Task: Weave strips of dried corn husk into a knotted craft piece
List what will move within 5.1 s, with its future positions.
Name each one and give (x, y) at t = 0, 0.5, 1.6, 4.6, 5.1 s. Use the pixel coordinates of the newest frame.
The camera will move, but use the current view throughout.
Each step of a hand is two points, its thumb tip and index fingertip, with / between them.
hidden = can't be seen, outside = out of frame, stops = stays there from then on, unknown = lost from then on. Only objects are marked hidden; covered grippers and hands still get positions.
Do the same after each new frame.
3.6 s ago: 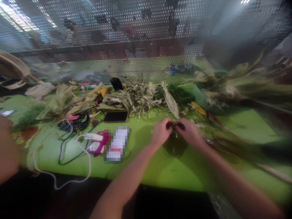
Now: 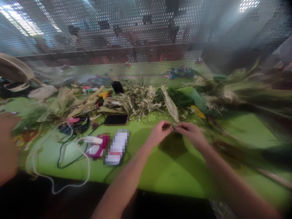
yellow-handled scissors: (219, 152) (219, 152) (219, 152) hidden (191, 149)

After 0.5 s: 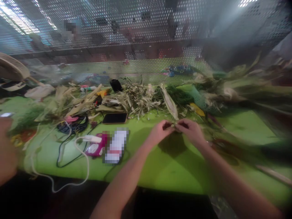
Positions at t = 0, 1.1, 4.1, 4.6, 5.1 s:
yellow-handled scissors: (218, 150) (218, 150) hidden (190, 147) (191, 147)

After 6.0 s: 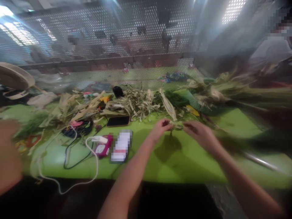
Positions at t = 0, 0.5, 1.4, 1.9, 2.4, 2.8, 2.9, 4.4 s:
small knotted corn husk piece: (175, 125) (174, 124) (172, 123) (169, 121) (167, 120) (167, 121) (168, 121) (171, 123)
yellow-handled scissors: (219, 144) (219, 144) (219, 144) (204, 139) (209, 139) (212, 139) (202, 139) (186, 137)
left hand: (174, 126)/(171, 123) (173, 124)/(173, 125) (171, 125)/(171, 126) (168, 121)/(167, 121) (167, 121)/(167, 121) (169, 122)/(168, 122) (170, 122)/(169, 122) (174, 125)/(171, 124)
right hand: (185, 129)/(183, 125) (177, 125)/(177, 126) (174, 124)/(174, 126) (200, 133)/(198, 133) unknown

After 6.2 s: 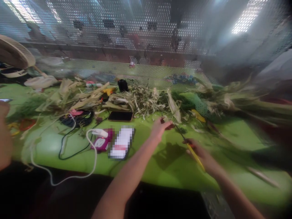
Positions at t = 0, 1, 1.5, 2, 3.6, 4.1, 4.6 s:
small knotted corn husk piece: (171, 122) (172, 122) (172, 122) (173, 122) (176, 124) stops
yellow-handled scissors: (188, 145) (189, 146) (198, 145) (208, 145) hidden hidden (211, 148)
left hand: (173, 122)/(169, 120) (173, 123)/(170, 121) (172, 122)/(170, 122) (175, 125)/(174, 121) (176, 124)/(174, 124) stops
right hand: (186, 150)/(184, 143) (186, 149)/(183, 144) (197, 149)/(194, 143) (210, 144)/(208, 138) unknown

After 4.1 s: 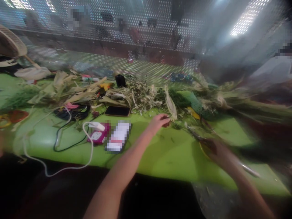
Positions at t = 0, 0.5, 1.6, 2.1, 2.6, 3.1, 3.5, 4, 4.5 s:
left hand: (171, 119)/(170, 119) (171, 120)/(171, 120) (174, 121)/(173, 123) (177, 128)/(174, 127) (175, 125)/(173, 125) (171, 119)/(168, 120) (172, 122)/(170, 122) (170, 121)/(168, 119) (171, 122)/(169, 119)

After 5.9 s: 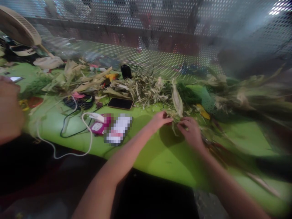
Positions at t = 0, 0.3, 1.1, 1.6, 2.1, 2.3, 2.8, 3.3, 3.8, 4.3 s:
small knotted corn husk piece: (174, 118) (171, 115) (171, 115) (173, 116) (174, 119) (174, 119) (175, 119) (177, 119) (178, 122) (179, 122)
left hand: (174, 119)/(172, 116) (174, 117)/(170, 114) (174, 117)/(171, 114) (175, 119)/(172, 115) (176, 124)/(175, 118) (175, 125)/(175, 119) (176, 123)/(175, 119) (175, 122)/(177, 120) (179, 131)/(182, 121) (175, 129)/(180, 121)

